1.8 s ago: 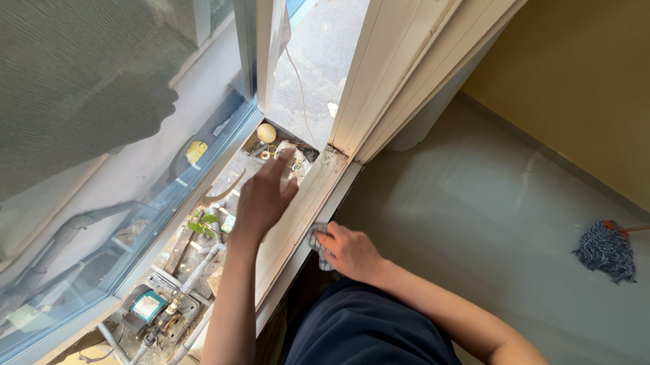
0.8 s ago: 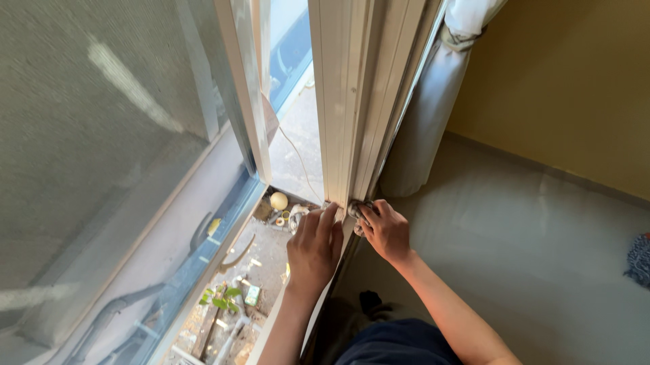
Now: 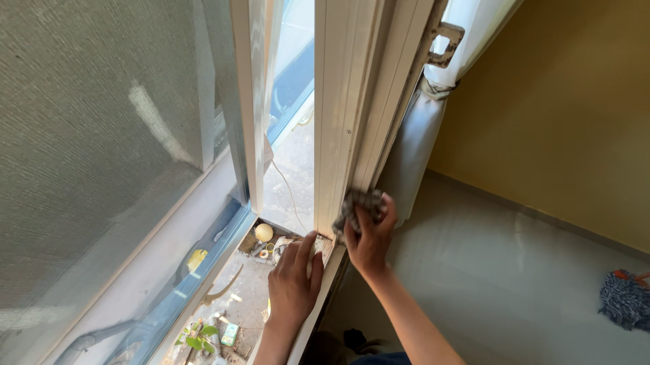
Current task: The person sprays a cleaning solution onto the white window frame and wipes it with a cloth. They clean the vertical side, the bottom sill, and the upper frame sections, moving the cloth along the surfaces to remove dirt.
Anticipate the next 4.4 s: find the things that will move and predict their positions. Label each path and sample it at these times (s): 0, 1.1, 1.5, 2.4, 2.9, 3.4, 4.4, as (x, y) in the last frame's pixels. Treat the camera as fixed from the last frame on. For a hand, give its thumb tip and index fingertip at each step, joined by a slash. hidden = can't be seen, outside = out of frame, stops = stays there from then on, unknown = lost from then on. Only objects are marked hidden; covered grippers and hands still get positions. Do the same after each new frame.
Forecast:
checkered cleaning cloth: (359, 208) (357, 188) (381, 97) (376, 133) (368, 167) (359, 191) (355, 219)
small white spray bottle: hidden hidden hidden (293, 248) (298, 252) (295, 255) (306, 256)
left hand: (318, 255)/(312, 231) (313, 257)/(306, 234) (307, 258)/(300, 235) (312, 246)/(276, 214) (317, 253)/(284, 217) (313, 253)/(284, 217) (322, 258)/(297, 221)
right hand: (347, 218)/(356, 201) (351, 196)/(359, 179) (365, 120)/(381, 91) (367, 148)/(379, 126) (362, 177)/(370, 157) (354, 197)/(361, 180) (351, 222)/(357, 205)

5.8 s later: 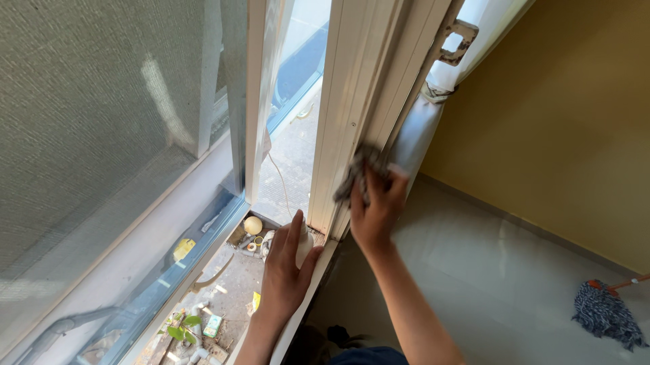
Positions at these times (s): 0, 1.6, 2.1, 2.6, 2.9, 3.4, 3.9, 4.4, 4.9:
checkered cleaning cloth: (363, 169) (420, 16) (340, 223) (384, 139) (372, 172) (381, 169) (375, 195) (389, 159) (349, 225)
right hand: (357, 180)/(366, 160) (416, 3)/outside (333, 232)/(340, 218) (370, 153)/(396, 129) (367, 179)/(389, 158) (376, 175)/(404, 156) (374, 202)/(387, 180) (387, 160)/(413, 137) (342, 235)/(348, 224)

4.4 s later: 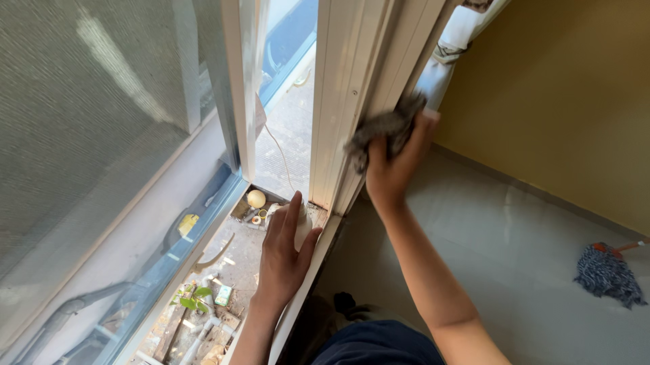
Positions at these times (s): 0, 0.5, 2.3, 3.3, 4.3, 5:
checkered cleaning cloth: (384, 130) (345, 202) hidden (344, 78) outside (329, 95)
small white spray bottle: (303, 227) (302, 231) (296, 233) (298, 228) (295, 227) (283, 233)
left hand: (318, 230)/(296, 192) (318, 232)/(298, 194) (310, 235)/(290, 197) (311, 229)/(290, 193) (310, 220)/(286, 199) (299, 226)/(273, 206)
right hand: (382, 131)/(409, 104) (339, 212)/(344, 201) unknown

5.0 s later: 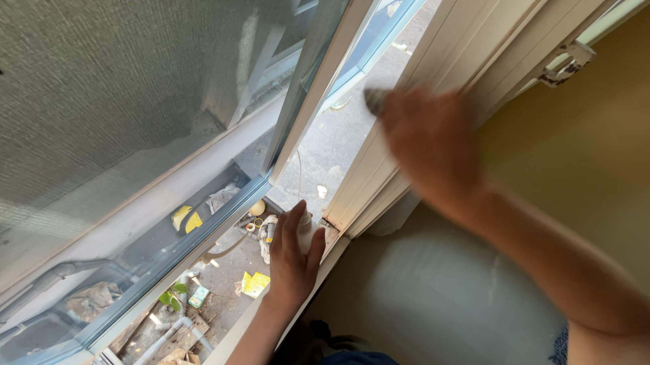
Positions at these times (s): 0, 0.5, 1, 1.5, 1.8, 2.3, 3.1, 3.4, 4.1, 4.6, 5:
checkered cleaning cloth: (396, 101) (350, 198) (347, 187) (361, 159) (373, 136) (372, 139) (371, 143) outside (373, 175) (404, 153) (366, 212)
small white spray bottle: (304, 233) (306, 235) (305, 232) (298, 234) (297, 238) (297, 238) (302, 236) (300, 234) (306, 240) (313, 234) (326, 233)
left hand: (321, 230)/(300, 202) (323, 232)/(301, 201) (322, 229)/(300, 198) (312, 231)/(292, 201) (311, 233)/(291, 203) (312, 233)/(291, 202) (318, 232)/(299, 200) (316, 230)/(295, 198) (320, 236)/(302, 204) (326, 231)/(311, 198) (340, 232)/(324, 197)
right hand: (381, 124)/(384, 117) (340, 206)/(339, 199) (340, 197)/(340, 193) unknown

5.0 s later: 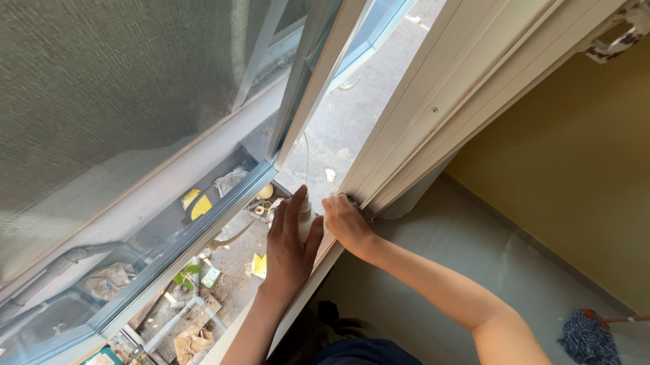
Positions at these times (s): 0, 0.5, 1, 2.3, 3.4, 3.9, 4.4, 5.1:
checkered cleaning cloth: (351, 203) (381, 73) (345, 190) (342, 193) (276, 101) (287, 96) (286, 97) (275, 190)
small white spray bottle: (305, 221) (294, 230) (298, 228) (291, 229) (246, 237) (256, 229) (258, 234) (245, 223)
left hand: (318, 219)/(301, 187) (307, 227)/(290, 196) (312, 225)/(295, 194) (304, 226)/(285, 194) (262, 229)/(232, 199) (274, 225)/(247, 193) (274, 230)/(251, 200) (260, 218)/(232, 194)
right hand: (339, 216)/(342, 214) (386, 111)/(388, 106) (337, 212)/(340, 209) (328, 211)/(323, 204) (284, 92)/(298, 85) (296, 91)/(312, 81) (293, 92)/(310, 77) (278, 189)/(288, 183)

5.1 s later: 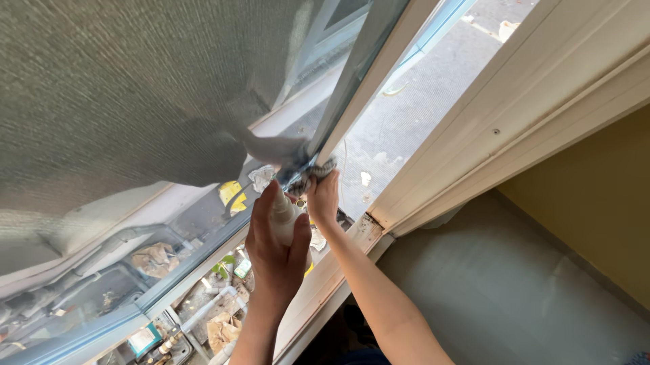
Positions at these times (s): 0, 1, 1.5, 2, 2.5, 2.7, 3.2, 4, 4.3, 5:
checkered cleaning cloth: (313, 175) (243, 164) (186, 178) (183, 182) (155, 174) (219, 207) (163, 222) (183, 227) (44, 265) outside
small white spray bottle: (284, 220) (110, 309) (22, 315) outside outside outside outside outside outside outside
left hand: (302, 216)/(273, 184) (154, 278)/(54, 259) (73, 279)/outside (53, 327)/outside outside outside outside outside outside outside
right hand: (316, 175)/(327, 169) (228, 170)/(266, 132) (164, 204)/(178, 159) (163, 228)/(143, 203) (134, 228)/(108, 200) (199, 249)/(182, 234) (146, 273)/(122, 253) (153, 264)/(146, 244) (17, 328)/outside outside

